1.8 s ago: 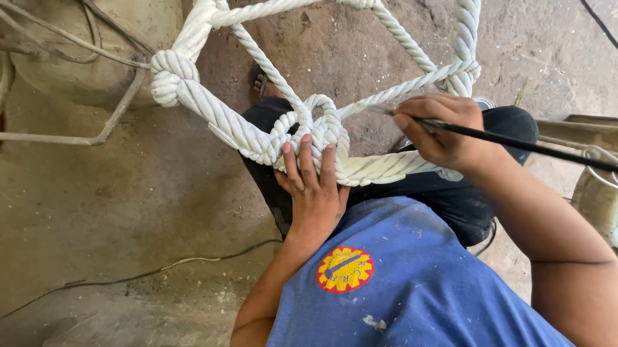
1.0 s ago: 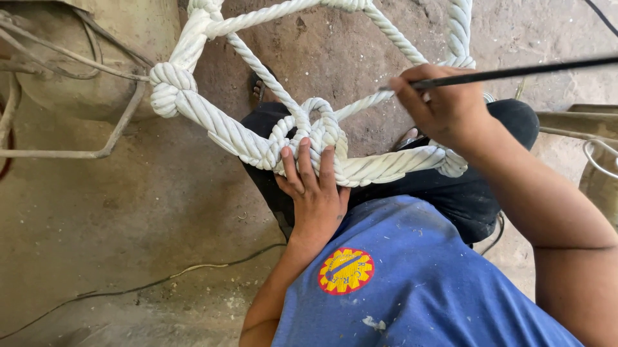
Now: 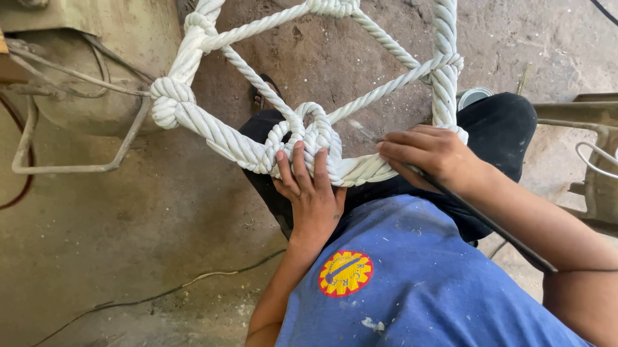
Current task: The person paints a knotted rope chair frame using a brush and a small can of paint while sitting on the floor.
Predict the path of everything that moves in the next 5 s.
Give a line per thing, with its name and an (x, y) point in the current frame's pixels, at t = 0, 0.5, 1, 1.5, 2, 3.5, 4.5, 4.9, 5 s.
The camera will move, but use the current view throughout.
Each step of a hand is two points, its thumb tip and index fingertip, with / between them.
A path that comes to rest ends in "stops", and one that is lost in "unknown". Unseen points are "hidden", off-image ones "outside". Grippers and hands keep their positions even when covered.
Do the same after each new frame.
long black-handled paintbrush: (446, 192) (427, 192) (449, 174) (462, 89) (379, 31) (457, 133) (446, 189) (443, 194) (455, 188)
white knotted rope chair frame: (319, 58) (321, 57) (322, 56) (319, 56) (317, 58) (314, 59) (326, 50) (331, 45) (332, 44)
right hand: (389, 153)/(379, 147) (387, 158)/(372, 149) (405, 133)/(392, 124) (408, 83)/(410, 80) (351, 48)/(385, 60) (401, 122)/(396, 118) (393, 152)/(380, 148) stops

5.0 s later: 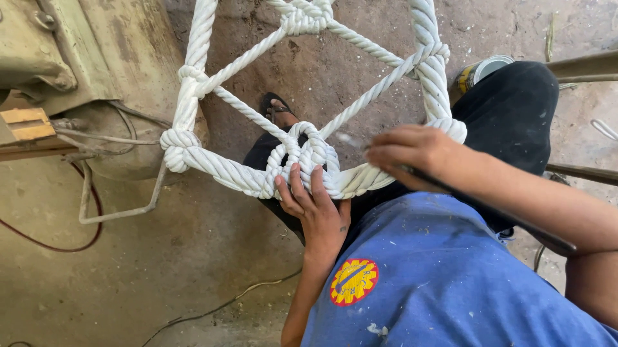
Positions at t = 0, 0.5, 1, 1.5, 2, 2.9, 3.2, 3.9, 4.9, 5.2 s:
long black-handled paintbrush: (449, 190) (500, 167) (541, 81) (510, 84) (528, 79) (449, 191) (509, 155) (428, 201) (469, 176) (446, 190)
white knotted rope chair frame: (309, 64) (311, 60) (320, 45) (322, 41) (316, 47) (304, 61) stops
right hand: (380, 162)/(368, 157) (417, 128)/(403, 116) (521, 61)/(514, 64) (506, 84)/(503, 80) (526, 65)/(526, 68) (444, 181)/(433, 173) (500, 142)/(487, 138) (422, 195)/(414, 187) (454, 166)/(446, 165) (432, 186)/(427, 178)

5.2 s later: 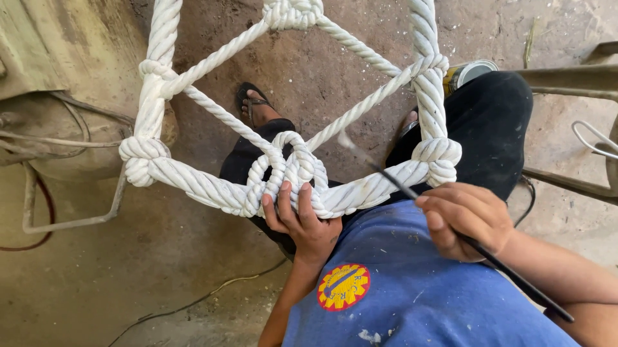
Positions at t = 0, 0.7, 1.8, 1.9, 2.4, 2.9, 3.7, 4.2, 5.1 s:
long black-handled paintbrush: (446, 222) (476, 200) (464, 218) (467, 216) (467, 217) (480, 211) (551, 143) outside outside
white knotted rope chair frame: (292, 66) (295, 63) (305, 59) (307, 58) (308, 55) (305, 55) (302, 54) (295, 45) (294, 48)
left hand: (328, 195)/(307, 188) (331, 194)/(307, 187) (341, 191)/(306, 186) (337, 191)/(307, 186) (339, 195)/(306, 187) (339, 196)/(306, 187) (338, 191)/(307, 186) (333, 192)/(308, 188) (345, 194)/(310, 190)
right hand: (433, 217)/(425, 205) (469, 202)/(456, 186) (454, 209)/(443, 199) (456, 203)/(443, 194) (460, 201)/(447, 194) (473, 198)/(460, 187) (492, 106)/(495, 107) (397, 7)/(439, 12) (335, 17)/(373, 35)

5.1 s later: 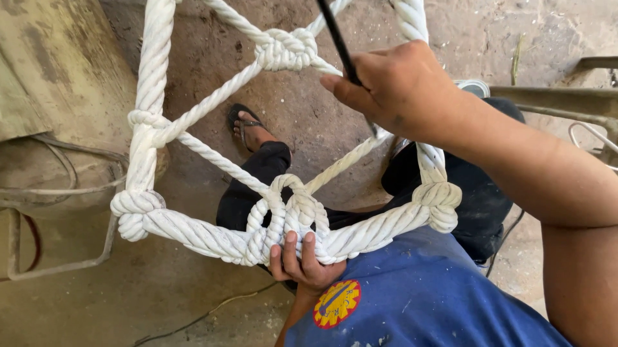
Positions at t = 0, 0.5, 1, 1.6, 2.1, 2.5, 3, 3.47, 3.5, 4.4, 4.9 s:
long black-handled paintbrush: (346, 60) (377, 39) (381, 39) (387, 38) (348, 63) (313, 85) (326, 75) (340, 69) (339, 70) (290, 107) (300, 102)
white knotted rope chair frame: (287, 94) (286, 96) (286, 97) (283, 101) (282, 102) (283, 103) (283, 104) (285, 105) (284, 106) (282, 110) (284, 112)
right hand: (330, 77)/(369, 92) (351, 34)/(387, 55) unknown

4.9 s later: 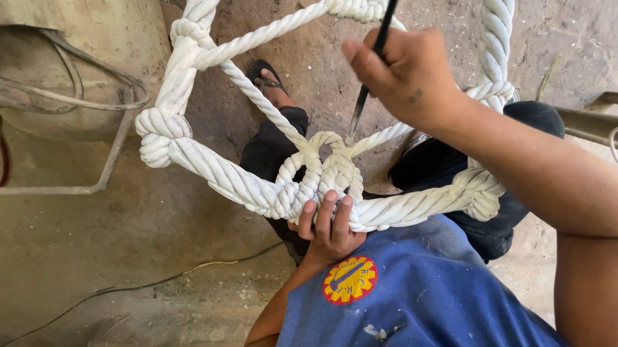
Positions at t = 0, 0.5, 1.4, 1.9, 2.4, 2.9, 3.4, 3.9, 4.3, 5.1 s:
long black-handled paintbrush: (380, 46) (422, 69) (505, 133) (510, 212) (502, 225) (504, 252) (569, 211) (583, 90) (536, 115) (520, 131)
white knotted rope chair frame: (342, 63) (345, 61) (350, 70) (351, 79) (355, 78) (362, 73) (366, 71) (377, 59) (380, 40) (378, 46)
left hand: (361, 213)/(349, 201) (353, 206)/(347, 201) (365, 203)/(345, 197) (359, 203)/(345, 200) (354, 206)/(346, 199) (355, 204)/(347, 201) (363, 208)/(344, 200) (367, 209)/(341, 202) (368, 213)/(342, 200) (380, 213)/(341, 200)
right hand: (347, 47)/(379, 82) (376, 82)/(403, 110) (404, 132)/(419, 140) (434, 172)/(438, 173) (455, 189)/(456, 186) (464, 205)/(463, 199) (522, 154)/(522, 154) (567, 67)/(561, 67) (524, 103)/(517, 100) (520, 124)/(514, 121)

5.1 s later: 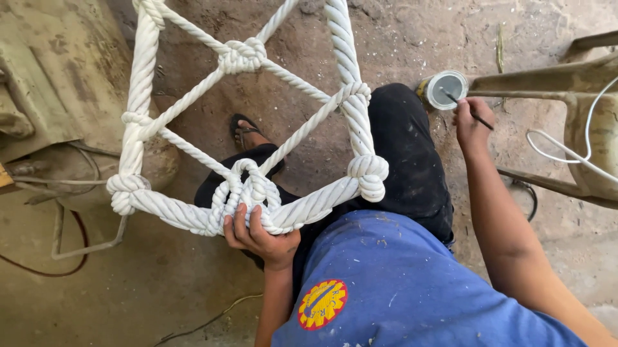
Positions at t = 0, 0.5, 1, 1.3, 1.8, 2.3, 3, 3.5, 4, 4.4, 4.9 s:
long black-handled paintbrush: (465, 108) (480, 139) (448, 178) (411, 195) (427, 189) (451, 175) (476, 175) (479, 167) (481, 146) (429, 176) (329, 93)
white knotted rope chair frame: (244, 87) (240, 90) (241, 92) (240, 93) (239, 93) (241, 88) (244, 88) (243, 88) (242, 89) (240, 88) (241, 116)
left hand: (298, 213)/(257, 208) (296, 208)/(258, 207) (297, 208)/(259, 208) (294, 209)/(260, 209) (288, 215)/(259, 210) (283, 214)/(259, 210) (287, 213)/(259, 210) (286, 214)/(258, 210) (298, 209)/(259, 208) (283, 239)/(266, 207) (332, 79)/(322, 66)
right hand: (461, 101)/(457, 100) (468, 119)/(465, 116) (424, 155)/(419, 147) (392, 170)/(385, 167) (405, 156)/(396, 157) (430, 148)/(419, 148) (446, 144)/(432, 145) (451, 137)/(439, 136) (415, 119)/(408, 115) (418, 163)/(414, 150) (354, 110)/(351, 81)

